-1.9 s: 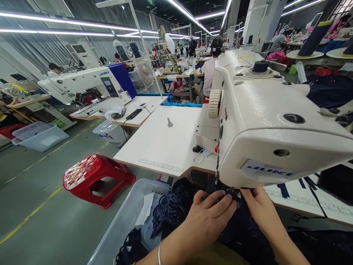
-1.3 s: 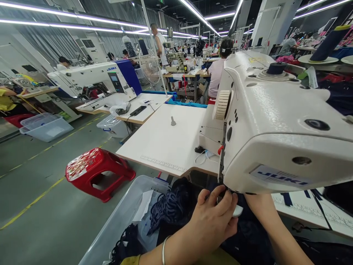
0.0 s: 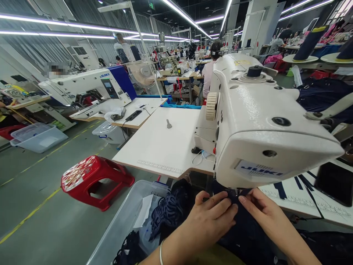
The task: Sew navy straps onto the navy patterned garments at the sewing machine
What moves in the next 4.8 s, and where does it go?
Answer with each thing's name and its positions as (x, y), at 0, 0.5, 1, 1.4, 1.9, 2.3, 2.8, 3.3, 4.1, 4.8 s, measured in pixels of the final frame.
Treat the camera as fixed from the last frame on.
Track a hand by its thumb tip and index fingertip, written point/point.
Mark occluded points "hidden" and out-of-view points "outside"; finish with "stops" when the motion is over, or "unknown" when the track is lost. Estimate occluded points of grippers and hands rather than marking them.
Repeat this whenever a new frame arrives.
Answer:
navy patterned garment: (244, 236) (241, 243) (244, 247) (242, 247) (241, 239) (244, 237) (244, 233) (246, 232) (245, 231) (239, 231)
navy strap: (242, 192) (247, 198) (256, 213) (260, 222) (247, 196) (236, 191) hidden hidden hidden hidden
left hand: (231, 219)/(237, 208) (238, 210)/(234, 206) (234, 214)/(231, 217) (231, 214)/(232, 214) (234, 210)/(230, 205) (223, 216)/(235, 210) (231, 211)/(232, 200) (232, 210)/(232, 195) (230, 209)/(230, 194) (232, 211)/(230, 195)
right hand: (240, 197)/(240, 201) (241, 203)/(239, 201) (241, 216)/(242, 216) (243, 219)/(243, 225) (238, 205)/(236, 204) (235, 190)/(234, 185) (235, 179)/(229, 175) (235, 175)/(229, 179) (232, 175)/(227, 176) (237, 184)/(235, 182)

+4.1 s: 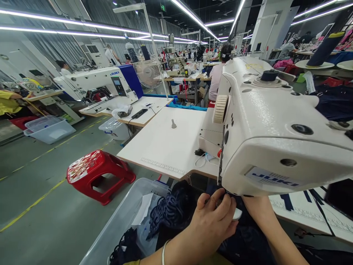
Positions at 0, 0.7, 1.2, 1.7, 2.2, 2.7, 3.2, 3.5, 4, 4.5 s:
navy patterned garment: (248, 239) (242, 239) (236, 235) (221, 225) (236, 232) (235, 226) (231, 243) (231, 240) (239, 236) (243, 235)
left hand: (234, 215)/(234, 200) (236, 217)/(234, 201) (211, 219)/(218, 226) (186, 195)/(191, 190) (227, 234)/(221, 232) (232, 241)/(228, 232) (239, 256)/(229, 236) (224, 209)/(232, 204) (229, 213)/(237, 205) (227, 209)/(233, 196)
right hand: (237, 180)/(231, 181) (241, 189)/(239, 188) unknown

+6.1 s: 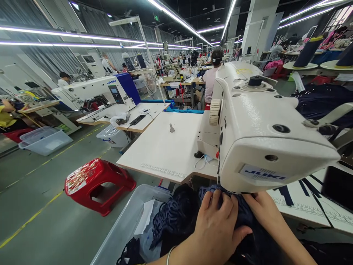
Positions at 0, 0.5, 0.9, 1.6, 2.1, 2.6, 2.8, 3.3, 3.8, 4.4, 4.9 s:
navy patterned garment: (248, 230) (247, 236) (249, 235) (246, 233) (247, 229) (257, 230) (270, 250) (254, 242) (256, 248) (242, 239) (241, 237)
navy strap: hidden hidden hidden hidden hidden hidden hidden (284, 179) (289, 180) (265, 192) (267, 192)
left hand: (252, 231)/(237, 198) (233, 220)/(236, 202) (233, 217)/(235, 199) (232, 216)/(233, 197) (233, 213)/(233, 197) (246, 236)/(243, 213) (261, 264)/(253, 224) (235, 201)/(235, 199) (242, 216)/(242, 208) (235, 218)/(239, 209) (239, 222)/(239, 209)
right hand: (241, 188)/(241, 193) (241, 191)/(242, 195) (240, 188)/(240, 190) (239, 189)/(240, 195) (247, 188)/(246, 183) (269, 202)/(266, 205) (280, 230)/(274, 222) (284, 183)/(290, 189) (300, 178)/(291, 179) (237, 194)/(237, 190) (240, 191)/(236, 179)

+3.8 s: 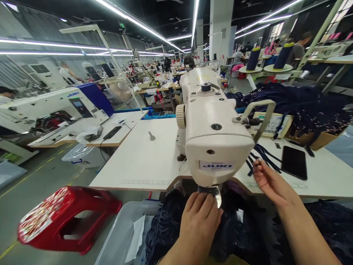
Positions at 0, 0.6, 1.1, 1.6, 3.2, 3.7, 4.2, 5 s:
navy patterned garment: (232, 234) (221, 230) (220, 228) (224, 226) (230, 225) (229, 222) (230, 221) (228, 226)
navy strap: (253, 166) (236, 180) (237, 181) (238, 179) hidden hidden hidden hidden
left hand: (219, 208)/(219, 201) (212, 212)/(215, 203) (216, 214)/(216, 203) (215, 214)/(216, 204) (221, 207)/(215, 191) (220, 209)/(214, 192) (220, 214)/(213, 194) (221, 210)/(216, 192)
right hand: (259, 162)/(255, 164) (215, 189)/(215, 185) (216, 185)/(214, 174) (219, 181)/(215, 177) (211, 177)/(211, 176) (210, 177)/(211, 177) (214, 176)/(211, 179) (216, 176)/(212, 178)

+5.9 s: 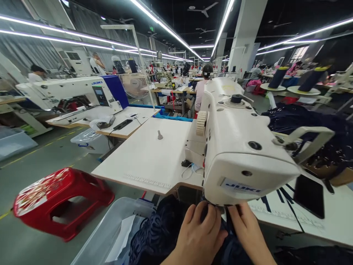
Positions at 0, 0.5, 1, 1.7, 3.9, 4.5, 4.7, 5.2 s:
navy patterned garment: (232, 247) (230, 255) (236, 264) (226, 260) (244, 249) (225, 257) stops
left hand: (228, 230)/(221, 210) (224, 229)/(226, 212) outside (216, 240)/(225, 224) (221, 248)/(212, 214) (208, 230)/(219, 221) (208, 231)/(217, 222) (207, 229)/(218, 217)
right hand: (230, 203)/(225, 198) (227, 227)/(223, 232) (244, 260)/(236, 264) (226, 220)/(220, 211) (281, 225)/(276, 225) (232, 213)/(228, 207) (229, 213)/(226, 210) (226, 209)/(218, 203)

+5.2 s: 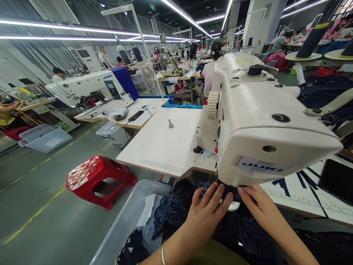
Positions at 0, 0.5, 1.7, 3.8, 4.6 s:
navy patterned garment: (237, 230) (241, 230) (238, 229) (229, 235) (235, 244)
left hand: (220, 206)/(231, 196) (221, 205)/(230, 195) (212, 200)/(219, 187) (206, 194)/(208, 196) (229, 214)/(230, 214)
right hand: (238, 190)/(230, 184) (238, 187)/(231, 188) (240, 188)/(234, 184) (247, 217)/(242, 209) (242, 216)/(236, 204)

